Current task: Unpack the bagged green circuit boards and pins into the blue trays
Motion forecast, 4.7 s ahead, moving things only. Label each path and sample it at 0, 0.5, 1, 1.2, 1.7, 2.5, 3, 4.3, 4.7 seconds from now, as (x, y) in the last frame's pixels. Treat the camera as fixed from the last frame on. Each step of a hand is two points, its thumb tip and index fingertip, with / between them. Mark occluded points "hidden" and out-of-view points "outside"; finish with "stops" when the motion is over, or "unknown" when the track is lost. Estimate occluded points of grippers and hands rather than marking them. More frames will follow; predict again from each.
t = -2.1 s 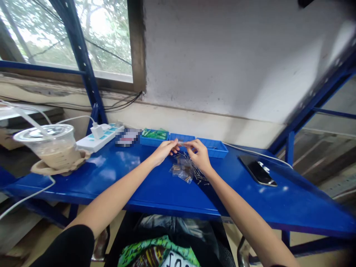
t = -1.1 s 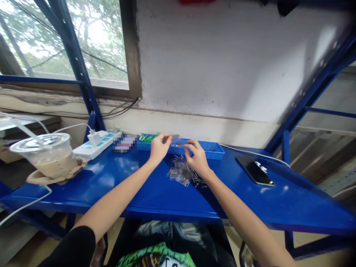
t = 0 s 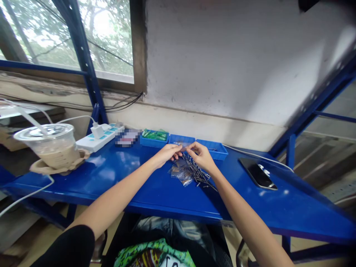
small clear plastic bag: (184, 148) (185, 148) (186, 146) (186, 148) (181, 147) (203, 126) hidden hidden hidden
left hand: (182, 145)/(183, 152) (180, 149)/(186, 150) (184, 152)/(183, 155) (179, 152)/(180, 154) (180, 144)/(181, 154) (176, 149)/(176, 149) (171, 155)/(171, 157) (174, 154)/(175, 156) (178, 146)/(177, 152)
right hand: (187, 149)/(188, 150) (188, 145)/(186, 148) (190, 144)/(189, 143) (192, 140)/(190, 146) (187, 149)/(184, 148) (207, 131)/(204, 128) (180, 149)/(178, 146) (202, 143)/(201, 143) (182, 152)/(182, 152)

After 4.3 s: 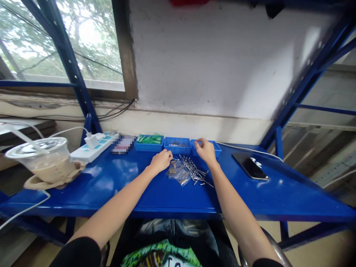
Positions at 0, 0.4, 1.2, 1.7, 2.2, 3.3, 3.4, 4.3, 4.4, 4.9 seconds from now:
small clear plastic bag: hidden hidden hidden (175, 161) (178, 150) (178, 146) (179, 146) (180, 149) (177, 150) (173, 148)
left hand: (171, 156)/(171, 158) (173, 148)/(173, 154) (175, 149)/(175, 155) (174, 160)/(172, 157) (174, 155)/(175, 152) (173, 148)/(176, 147) (175, 149)/(179, 147) (173, 153)/(175, 154) (172, 152)/(175, 153) (170, 142)/(174, 152)
right hand: (196, 143)/(196, 143) (178, 153)/(178, 154) (183, 146)/(185, 153) (193, 140)/(194, 150) (177, 146)/(177, 150) (181, 143)/(179, 148) (182, 141)/(181, 145) (180, 145)/(181, 156) (176, 148)/(179, 156) (178, 151)/(177, 152)

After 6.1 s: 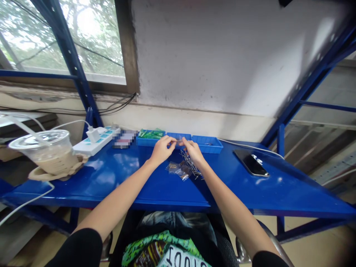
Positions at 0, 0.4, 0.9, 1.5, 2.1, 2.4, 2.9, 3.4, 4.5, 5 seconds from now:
small clear plastic bag: (180, 142) (222, 119) hidden hidden hidden hidden hidden hidden hidden hidden
small clear plastic bag: (174, 168) (176, 164) (177, 145) (177, 144) (180, 143) (227, 117) hidden hidden hidden hidden
small clear plastic bag: hidden hidden (172, 166) (172, 166) (172, 166) (172, 166) (179, 144) (176, 142) (173, 144) (180, 144)
left hand: (175, 143)/(177, 143) (177, 164)/(179, 158) (174, 152)/(173, 150) (173, 139)/(175, 149) (173, 145)/(179, 144) (173, 165)/(176, 158) (173, 148)/(172, 148) (175, 141)/(177, 149) (172, 139)/(174, 145) (177, 148)/(180, 147)
right hand: (182, 139)/(180, 146) (215, 123)/(213, 123) (180, 141)/(181, 153) (181, 143)/(180, 143) (183, 139)/(183, 145) (217, 124)/(216, 123) (184, 139)/(182, 150) (181, 142)/(181, 143) (176, 147)/(174, 147) (184, 137)/(183, 144)

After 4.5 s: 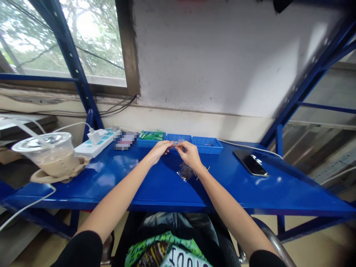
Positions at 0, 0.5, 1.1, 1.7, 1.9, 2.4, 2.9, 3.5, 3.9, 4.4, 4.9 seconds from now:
small clear plastic bag: hidden hidden (178, 159) (179, 147) (180, 147) (176, 144) (180, 144) (174, 144) (180, 143) (178, 144) hidden
left hand: (173, 140)/(175, 146) (178, 149)/(181, 148) (177, 158)/(177, 158) (174, 148)/(177, 147) (174, 149)/(179, 149) (174, 141)/(175, 144) (173, 145)/(179, 143) (173, 142)/(174, 144) (176, 144)/(178, 143) (171, 145)/(178, 145) (177, 156)/(180, 157)
right hand: (177, 147)/(175, 148) (185, 138)/(184, 145) (191, 139)/(192, 139) (180, 140)/(179, 153) (179, 144)/(181, 148) (180, 146)/(176, 145) (183, 140)/(183, 143) (179, 147)/(176, 146) (184, 138)/(179, 146) (180, 145)/(180, 145) (228, 125)/(226, 123)

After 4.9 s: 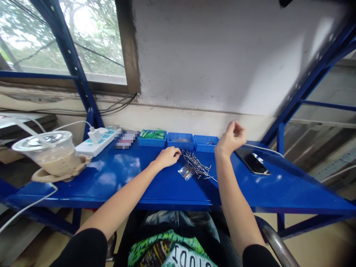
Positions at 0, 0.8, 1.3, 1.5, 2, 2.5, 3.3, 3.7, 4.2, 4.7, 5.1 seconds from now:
thin metal pin: hidden (178, 153) (178, 146) (180, 144) (178, 143) (179, 143) hidden hidden hidden hidden hidden
thin metal pin: hidden hidden (180, 160) (180, 160) (180, 160) (180, 160) (179, 152) (181, 147) (183, 145) hidden hidden
thin metal pin: hidden hidden hidden hidden hidden hidden hidden hidden hidden (179, 161) (176, 150)
left hand: (178, 155)/(181, 155) (175, 152)/(178, 154) (175, 144)/(177, 145) (177, 144)/(177, 147) (175, 139)/(174, 146) (176, 140)/(174, 147) (173, 150)/(173, 153) (175, 142)/(174, 149) (177, 141)/(176, 149) (180, 163)/(180, 164) (174, 147)/(174, 151)
right hand: (230, 123)/(228, 121) (180, 154)/(179, 152) (181, 148)/(181, 151) (183, 144)/(182, 148) (183, 143)/(181, 147) (183, 142)/(183, 149) (186, 143)/(187, 144) (181, 147)/(180, 148) (181, 145)/(183, 151) (197, 137)/(197, 146) (178, 151)/(178, 151)

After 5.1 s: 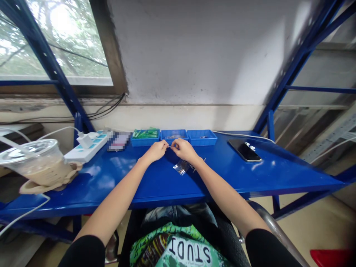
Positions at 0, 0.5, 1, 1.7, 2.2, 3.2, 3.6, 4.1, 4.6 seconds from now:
pile of metal pins: (191, 164) (191, 164) (193, 159) (174, 154) (173, 158) stops
thin metal pin: (170, 147) (174, 137) hidden hidden hidden hidden hidden hidden hidden
left hand: (168, 145)/(168, 149) (171, 141)/(172, 142) (192, 154)/(193, 151) (168, 151)/(175, 151) (162, 153)/(162, 154) (171, 149)/(171, 149) (171, 145)/(171, 143) (170, 144)/(169, 147) (170, 144)/(170, 147)
right hand: (172, 148)/(172, 147) (182, 133)/(183, 139) (195, 164)/(194, 146) (171, 164)/(169, 149) (172, 163)/(170, 155) (176, 148)/(174, 148) (178, 145)/(178, 146) (176, 147)/(175, 144) (176, 147)/(176, 146)

